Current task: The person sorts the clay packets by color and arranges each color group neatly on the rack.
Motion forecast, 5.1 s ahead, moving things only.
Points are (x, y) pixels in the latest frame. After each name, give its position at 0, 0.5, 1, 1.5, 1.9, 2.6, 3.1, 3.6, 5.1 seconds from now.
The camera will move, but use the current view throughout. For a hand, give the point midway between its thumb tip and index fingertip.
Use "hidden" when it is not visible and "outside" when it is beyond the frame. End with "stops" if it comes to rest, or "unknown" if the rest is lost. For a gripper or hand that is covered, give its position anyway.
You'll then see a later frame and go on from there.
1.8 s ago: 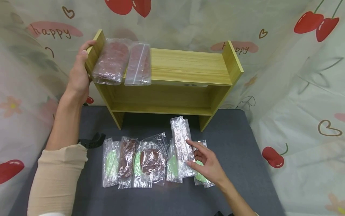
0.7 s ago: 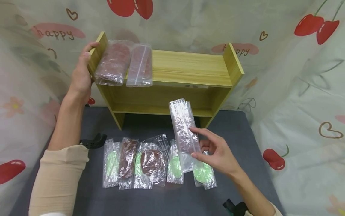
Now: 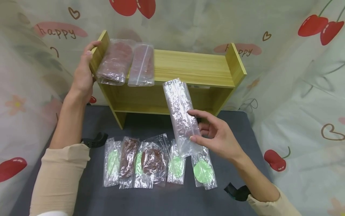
narrow brown clay packet: (182, 117) (183, 99) (180, 86) (175, 75) (172, 69) (167, 67) stops
right hand: (190, 126) (190, 107) (186, 94) (181, 82) (176, 75) (169, 70) (168, 73) (170, 71) (176, 116)

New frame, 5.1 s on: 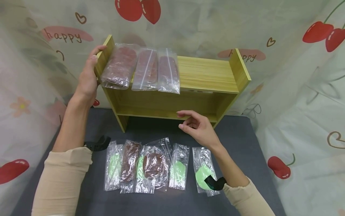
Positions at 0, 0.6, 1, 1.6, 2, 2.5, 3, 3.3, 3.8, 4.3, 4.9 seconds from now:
right hand: (179, 120) (172, 138) (170, 145) (166, 153) (164, 156) (160, 158) (161, 157) (162, 162) (161, 162) (160, 159) (164, 153)

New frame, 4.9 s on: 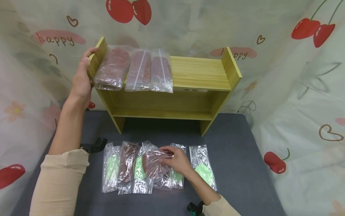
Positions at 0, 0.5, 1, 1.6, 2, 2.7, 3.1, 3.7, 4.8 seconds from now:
round brown clay packet: (157, 164) (165, 149) (172, 141) (183, 134) (193, 122) (199, 83) (193, 69) (189, 67) (187, 68)
right hand: (160, 153) (170, 140) (178, 133) (189, 126) (201, 118) (206, 78) (200, 64) (196, 63) (196, 62)

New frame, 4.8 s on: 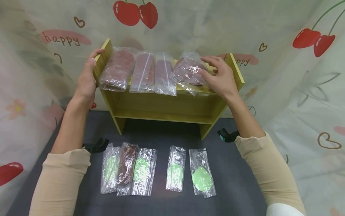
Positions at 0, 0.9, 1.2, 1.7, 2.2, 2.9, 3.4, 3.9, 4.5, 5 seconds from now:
right hand: (200, 66) (204, 84) (195, 97) (179, 119) (169, 133) (152, 146) (145, 150) (138, 149) (135, 148) (134, 150)

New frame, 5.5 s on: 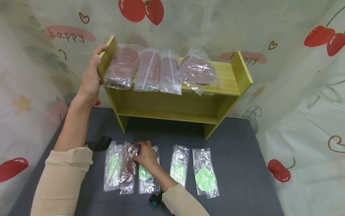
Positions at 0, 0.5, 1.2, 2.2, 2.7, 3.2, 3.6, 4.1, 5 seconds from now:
long brown clay packet: (129, 166) (128, 166) (130, 163) (144, 159) (159, 158) (176, 154) (188, 149) (206, 137) (223, 79)
right hand: (136, 149) (136, 149) (137, 144) (155, 139) (169, 136) (185, 133) (198, 129) (215, 114) (234, 58)

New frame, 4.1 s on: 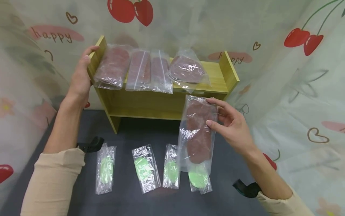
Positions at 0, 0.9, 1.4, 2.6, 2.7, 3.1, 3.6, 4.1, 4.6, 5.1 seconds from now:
long brown clay packet: (198, 133) (211, 78) (208, 65) (206, 69) (206, 70) (210, 71) stops
left hand: (97, 54) (97, 55) (97, 55) (97, 54) (97, 54) (98, 54) (96, 51) (93, 57) (83, 70) (76, 98)
right hand: (206, 111) (221, 58) (215, 48) (210, 54) (211, 53) (213, 54) (226, 59) (228, 68) (230, 72) (229, 73)

